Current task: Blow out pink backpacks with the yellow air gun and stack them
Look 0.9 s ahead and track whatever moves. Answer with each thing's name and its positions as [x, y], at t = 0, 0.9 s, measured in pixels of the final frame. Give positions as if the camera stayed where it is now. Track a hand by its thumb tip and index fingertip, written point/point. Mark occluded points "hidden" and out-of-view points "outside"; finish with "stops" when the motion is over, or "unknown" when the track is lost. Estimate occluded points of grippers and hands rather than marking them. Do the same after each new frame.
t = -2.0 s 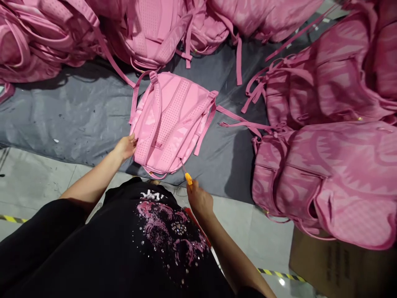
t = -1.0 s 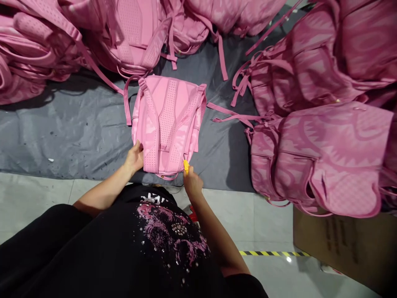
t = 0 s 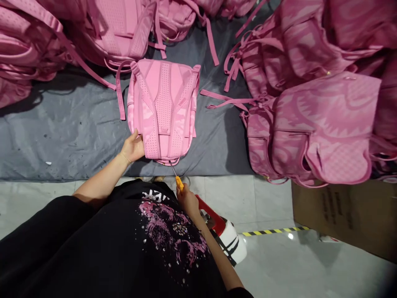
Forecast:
yellow air gun: [179, 183] [203, 178]
pink patterned backpack: [163, 110] [223, 100]
left hand: [141, 131]/[151, 134] [186, 128]/[176, 112]
right hand: [178, 191]/[180, 191] [196, 184]/[199, 177]

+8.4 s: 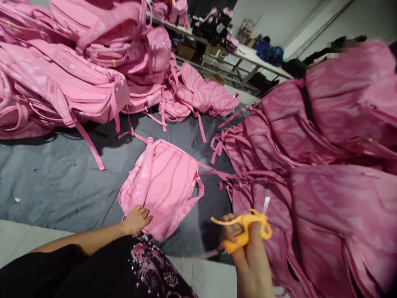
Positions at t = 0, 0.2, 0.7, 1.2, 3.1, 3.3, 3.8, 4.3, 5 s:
yellow air gun: [246, 229] [196, 240] [199, 205] [170, 196] hidden [178, 263] [165, 251] [165, 242] [177, 241]
pink patterned backpack: [161, 187] [168, 200] [165, 194] [163, 192] [166, 188] stops
left hand: [149, 230]/[154, 226] [185, 236]/[182, 206] [148, 213]/[141, 194] [131, 192]/[141, 200] [177, 225]/[179, 208] [160, 212]/[159, 197] [137, 196]/[140, 198] [138, 194]/[141, 199] [135, 193]/[136, 203]
right hand: [245, 221]/[229, 219] [188, 240]/[188, 228] [200, 209]/[203, 209] [171, 194]/[176, 198] unknown

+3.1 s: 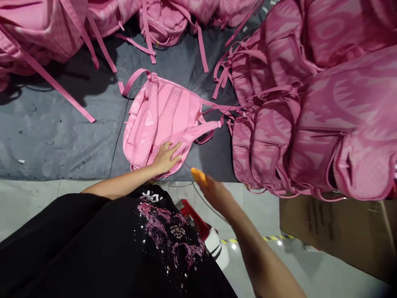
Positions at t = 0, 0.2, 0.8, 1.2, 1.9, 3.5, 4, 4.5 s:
yellow air gun: hidden [182, 183] [170, 177] [169, 172] [180, 170] hidden [176, 184] [185, 203]
pink patterned backpack: [163, 126] [161, 126] [162, 127] [163, 124] [163, 124] [162, 119] [199, 104] [175, 127]
left hand: [179, 156]/[179, 143] [160, 147]/[157, 136] [135, 140]/[138, 142] [136, 137]/[140, 141] [131, 136]/[134, 144] [154, 165]/[166, 149] [180, 131]/[182, 132] [166, 162]/[179, 150]

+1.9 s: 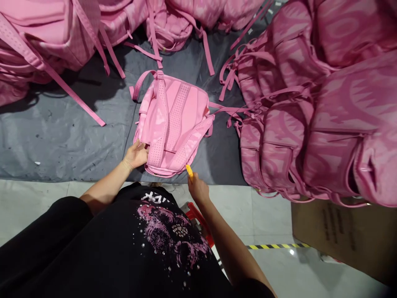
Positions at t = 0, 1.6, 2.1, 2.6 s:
yellow air gun: [189, 171] hidden [187, 186] [195, 205]
pink patterned backpack: [172, 126] [171, 121] [210, 106] [185, 129]
left hand: [141, 138]/[145, 146] [163, 166]/[175, 151] [190, 133]/[192, 134] [175, 163]/[189, 152]

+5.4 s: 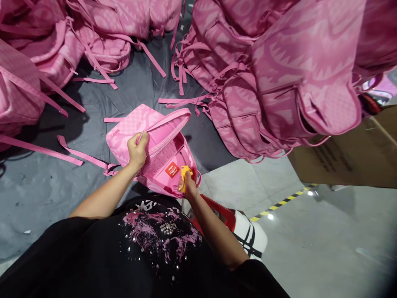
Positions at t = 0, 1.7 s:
yellow air gun: [185, 175] [183, 151]
pink patterned backpack: [152, 147] [157, 135]
left hand: [146, 132]/[141, 146] [158, 185]/[157, 181]
right hand: [186, 168]/[182, 180] [177, 156]/[187, 147]

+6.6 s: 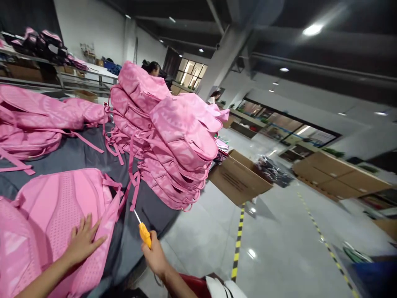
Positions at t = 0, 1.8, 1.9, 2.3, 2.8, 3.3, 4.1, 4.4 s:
yellow air gun: [145, 234] [133, 242] [129, 239] [104, 210] [70, 240] [109, 195] [135, 203] [148, 217]
pink patterned backpack: [62, 228] hidden hidden [70, 246] [69, 241] [65, 244] [73, 234] [68, 235]
right hand: [139, 245]/[143, 240] [142, 236]/[129, 242] [137, 240]/[128, 245] [103, 209]/[108, 213] [67, 229]/[86, 229] [107, 192]/[118, 194] [136, 202]/[145, 206] [148, 225]/[154, 226]

